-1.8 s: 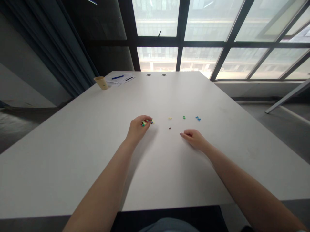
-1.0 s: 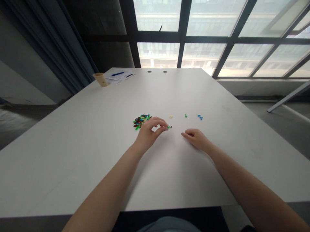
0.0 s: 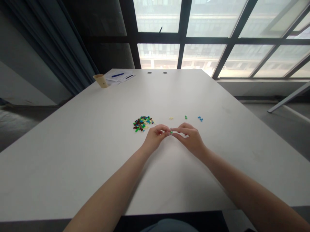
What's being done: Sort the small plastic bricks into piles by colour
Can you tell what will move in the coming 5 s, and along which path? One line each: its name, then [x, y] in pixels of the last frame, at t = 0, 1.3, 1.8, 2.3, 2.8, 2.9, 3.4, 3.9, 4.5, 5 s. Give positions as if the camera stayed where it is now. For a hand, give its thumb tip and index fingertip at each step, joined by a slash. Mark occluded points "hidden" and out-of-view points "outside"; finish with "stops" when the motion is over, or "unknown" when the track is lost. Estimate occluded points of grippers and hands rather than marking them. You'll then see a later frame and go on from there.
small green brick: [171, 132] [186, 120] stops
left hand: [172, 133]/[170, 132] [157, 124]/[159, 125] [153, 124]/[153, 124] [165, 126]/[166, 126] [175, 133]/[173, 130] [175, 132]/[172, 130] [174, 131]/[170, 129] [173, 132]/[171, 131] [148, 118]/[150, 116] [153, 123]/[156, 122]
right hand: [174, 134]/[171, 131] [181, 126]/[182, 129] [178, 128]/[183, 134] [179, 127]/[184, 134] [178, 127]/[182, 134] [178, 127]/[182, 134] [180, 127]/[178, 130] [175, 132]/[172, 130] [175, 129]/[174, 130] [172, 143]/[180, 148]

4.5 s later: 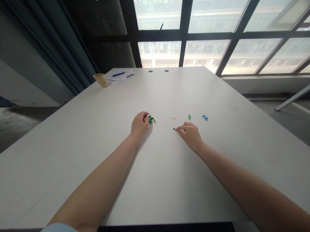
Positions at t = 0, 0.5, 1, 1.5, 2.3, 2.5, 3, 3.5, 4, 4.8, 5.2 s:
tiny pale yellow brick: hidden hidden hidden hidden hidden hidden hidden [178, 133] [177, 134] [176, 135] [178, 120]
left hand: [149, 117]/[151, 115] [154, 122]/[158, 122] [157, 122]/[158, 123] [171, 130]/[172, 130] [151, 123]/[151, 123] [153, 123]/[153, 124] [162, 127]/[163, 130] [176, 136]/[178, 134] [176, 136]/[177, 134] [176, 134]/[176, 135] [168, 126]/[168, 125]
right hand: [177, 129]/[177, 130] [175, 145]/[184, 150] [173, 146]/[181, 151] [178, 132]/[175, 130] [176, 134]/[174, 132] [176, 135]/[174, 132] [176, 135]/[174, 133] [177, 135]/[174, 134] [176, 135]/[174, 133] [178, 135]/[173, 134] [179, 121]/[177, 121]

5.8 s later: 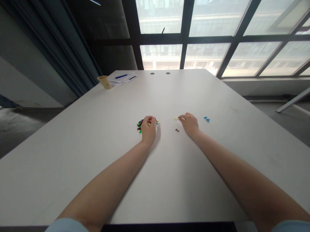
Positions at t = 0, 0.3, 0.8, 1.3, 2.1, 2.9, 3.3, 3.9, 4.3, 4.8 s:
pale yellow brick: hidden hidden hidden hidden hidden hidden hidden hidden [181, 133] [184, 142]
left hand: [153, 118]/[154, 120] [152, 117]/[154, 117] [155, 119]/[157, 119] [155, 119]/[157, 119] [156, 119]/[158, 120] [156, 119]/[158, 120] [151, 119]/[155, 117] [160, 125]/[161, 125] [180, 133]/[182, 133] [185, 142]/[186, 144]
right hand: [181, 118]/[178, 119] [186, 119]/[183, 120] [189, 123]/[187, 124] [178, 119]/[178, 119] [196, 114]/[193, 114] [195, 117]/[194, 120] [194, 119]/[194, 124] [167, 155]/[170, 158] [169, 159]/[171, 163] [169, 161]/[169, 163]

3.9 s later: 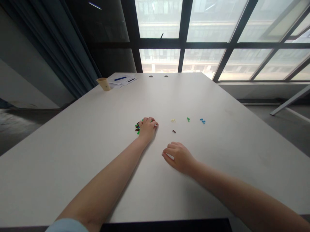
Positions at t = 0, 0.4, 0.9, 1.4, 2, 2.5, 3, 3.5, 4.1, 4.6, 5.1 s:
pale yellow brick: hidden [176, 133] [178, 141] [172, 140] [177, 119] [176, 122] stops
small blue brick: hidden hidden hidden [154, 125] [154, 125] [154, 125] [160, 125] [168, 124] [178, 137] [174, 133] [176, 136]
left hand: [157, 126]/[159, 126] [176, 133]/[178, 133] [180, 141]/[181, 143] [173, 139]/[174, 142] [175, 148]/[177, 151] [168, 133]/[169, 135] [154, 125]/[156, 127] [168, 124]/[168, 123] [179, 141]/[174, 137] [176, 136]/[173, 136] [177, 139]/[175, 139]
right hand: [164, 154]/[166, 158] [165, 158]/[168, 162] [165, 160]/[166, 162] [175, 142]/[172, 140] [179, 118]/[177, 119] [178, 120]/[176, 122] [181, 132]/[178, 134] [179, 135]/[177, 137] [179, 135]/[177, 137] [179, 135]/[177, 137] [179, 138]/[176, 133]

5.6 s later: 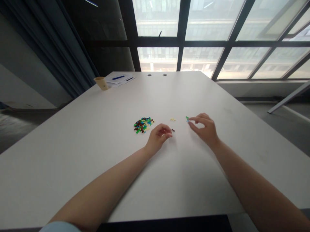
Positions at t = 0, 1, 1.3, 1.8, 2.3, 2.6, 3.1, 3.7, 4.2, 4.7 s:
small blue brick: [188, 120] [198, 119] stops
green brick: hidden hidden hidden hidden [157, 119] [171, 123] [171, 121] [175, 127] [175, 127] [174, 131]
left hand: [174, 135]/[170, 133] [147, 119]/[150, 119] [152, 125]/[151, 125] [151, 125]/[153, 128] [158, 121]/[158, 117] [170, 126]/[168, 122] [169, 123]/[172, 122] [176, 130]/[172, 127] [176, 130]/[172, 127] [174, 133]/[171, 132]
right hand: [191, 123]/[189, 121] [195, 121]/[201, 128] [189, 127]/[196, 132] [188, 128]/[195, 132] [188, 128]/[195, 132] [188, 128]/[195, 132] [188, 128]/[195, 133] [187, 129]/[195, 133] [187, 128]/[193, 133] [177, 134]/[175, 132]

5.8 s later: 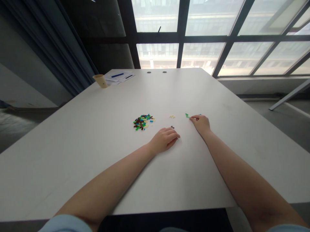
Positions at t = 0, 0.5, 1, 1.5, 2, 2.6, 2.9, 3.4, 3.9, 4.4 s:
larger blue brick: [152, 121] [152, 121] [154, 120] [176, 136] [177, 143] [174, 138] [171, 135] [189, 116] [204, 116] [204, 117]
left hand: [176, 138]/[180, 138] [149, 120]/[151, 120] [154, 122]/[154, 121] [175, 138]/[179, 134] [176, 147]/[181, 143] [174, 141]/[177, 139] [172, 136]/[173, 136] [174, 134]/[176, 134] [172, 129]/[172, 132] [148, 113]/[151, 112]
right hand: [191, 118]/[191, 118] [179, 129]/[185, 135] [178, 131]/[185, 136] [179, 131]/[185, 136] [179, 131]/[185, 136] [179, 132]/[179, 134] [175, 137]/[171, 135] [192, 117]/[191, 116] [205, 116]/[206, 115] [209, 109]/[210, 117]

